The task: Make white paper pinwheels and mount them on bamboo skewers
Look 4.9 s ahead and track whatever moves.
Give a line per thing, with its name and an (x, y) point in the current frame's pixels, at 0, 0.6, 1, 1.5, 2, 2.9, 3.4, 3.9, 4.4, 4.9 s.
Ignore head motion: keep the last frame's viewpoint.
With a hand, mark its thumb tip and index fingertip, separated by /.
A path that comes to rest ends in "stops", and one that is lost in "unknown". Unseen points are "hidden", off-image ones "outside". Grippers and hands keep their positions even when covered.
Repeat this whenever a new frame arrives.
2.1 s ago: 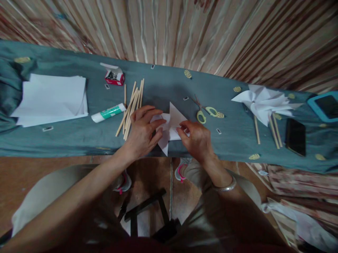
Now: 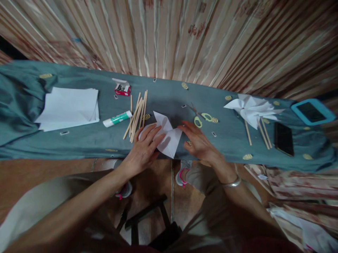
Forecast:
left hand: (157, 150)/(166, 136) (157, 152)/(164, 136) (157, 152)/(165, 138) (158, 152)/(164, 138) (157, 153)/(162, 138) (166, 168)/(177, 152) (168, 169)/(178, 156) (162, 154)/(168, 140) (162, 149)/(168, 136) (163, 148)/(168, 136)
right hand: (187, 143)/(177, 129) (176, 152)/(172, 151) (175, 147)/(172, 149) (170, 139)/(168, 140) (169, 136)/(169, 135) stops

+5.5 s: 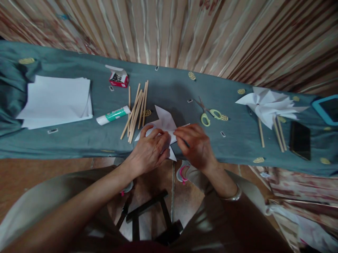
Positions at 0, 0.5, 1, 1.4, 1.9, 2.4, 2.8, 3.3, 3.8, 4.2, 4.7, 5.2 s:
left hand: (168, 148)/(172, 139) (166, 145)/(168, 135) (156, 127)/(160, 116) (139, 122)/(143, 113) (119, 120)/(121, 106) (124, 120)/(127, 107) (122, 118)/(126, 105) (120, 120)/(126, 110) (110, 118)/(120, 107) (103, 117)/(111, 104) (98, 119)/(103, 103) (97, 118)/(103, 104)
right hand: (178, 136)/(171, 136) (173, 141)/(167, 138) (173, 141)/(166, 136) (170, 140)/(164, 134) (168, 137)/(162, 137) (170, 136)/(162, 134) (170, 137)/(161, 135) (172, 135)/(160, 129) (149, 114)/(145, 115) (119, 82)/(123, 88) (120, 81)/(123, 81) (122, 79)/(122, 84)

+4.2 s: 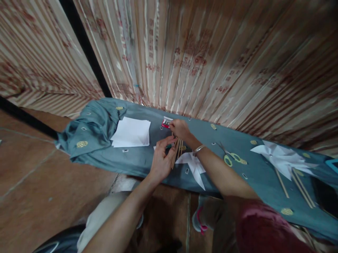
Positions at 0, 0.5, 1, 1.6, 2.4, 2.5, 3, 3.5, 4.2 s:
metal thumbtack: hidden hidden hidden hidden (205, 164) (206, 167) (212, 171) hidden hidden
left hand: (173, 147)/(177, 140) (169, 148)/(172, 139) (169, 147)/(173, 139) (178, 148)/(176, 142) (208, 165)/(205, 166) (209, 169)/(207, 170) (214, 178)/(213, 183) (185, 165)/(185, 162) (197, 162)/(202, 160)
right hand: (171, 125)/(170, 128) (169, 123)/(169, 123) (170, 122)/(168, 125) (182, 139)/(181, 142) (208, 168)/(205, 164) (209, 171)/(206, 168) (215, 173)/(214, 174) (209, 158)/(208, 158) (207, 157)/(206, 156)

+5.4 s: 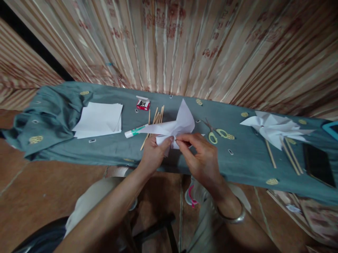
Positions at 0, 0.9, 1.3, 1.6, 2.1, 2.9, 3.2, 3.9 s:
left hand: (175, 137)/(176, 135) (176, 141)/(176, 139) (176, 141)/(176, 139) (175, 141)/(176, 142) (175, 142)/(175, 145) (176, 142)/(177, 141) (176, 143)/(178, 141) (175, 140)/(172, 137)
right hand: (179, 142)/(175, 142) (177, 141)/(175, 143) (177, 142)/(175, 144) (177, 142)/(175, 143) (177, 141)/(175, 143) (177, 140)/(178, 141) (178, 140)/(179, 142) (181, 144)/(185, 131)

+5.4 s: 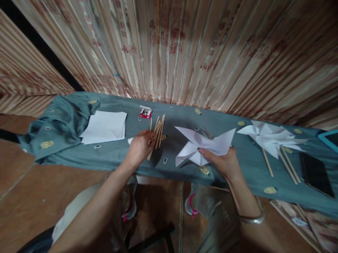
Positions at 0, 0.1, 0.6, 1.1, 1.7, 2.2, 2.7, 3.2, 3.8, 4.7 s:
white paper pinwheel: (199, 148) (199, 152) (197, 154) (203, 149) (219, 144) (221, 144) (212, 148) (207, 150) (204, 150) (198, 148)
bamboo skewer: (153, 137) (153, 136) (156, 135) (151, 133) (160, 156) (172, 177) (170, 169) (169, 175) (166, 181) (166, 177)
metal thumbtack: (199, 149) (200, 153) (197, 156) (203, 150) hidden hidden hidden hidden hidden hidden
left hand: (156, 140)/(159, 137) (152, 141)/(155, 140) (154, 142)/(155, 139) (162, 143)/(162, 141) (173, 154)/(177, 147) (184, 164)/(188, 163) (182, 163)/(185, 154) (185, 158)/(189, 163) (185, 161)/(189, 165) (183, 163)/(188, 168)
right hand: (199, 151)/(202, 147) (200, 155)/(203, 151) (197, 158)/(200, 154) (202, 152)/(205, 144) (213, 151)/(216, 146) (214, 148)/(219, 151) (205, 152)/(206, 153) (200, 150)/(195, 158) (195, 150)/(197, 154) (189, 153)/(195, 149)

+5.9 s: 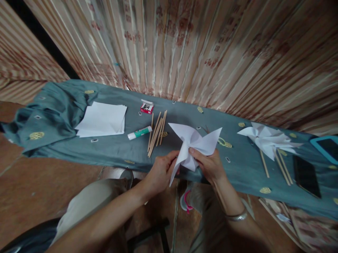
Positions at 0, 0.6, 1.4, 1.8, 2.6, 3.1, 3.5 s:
left hand: (181, 162)/(179, 171) (180, 162)/(178, 170) (177, 166)/(177, 172) (175, 168)/(177, 173) (175, 167)/(177, 174) (177, 165)/(178, 170) (177, 165)/(178, 170)
right hand: (189, 150)/(189, 143) (189, 149)/(188, 144) (187, 149)/(188, 140) (187, 148)/(189, 136) (187, 149)/(188, 143) (187, 149)/(188, 142) (187, 148)/(187, 140)

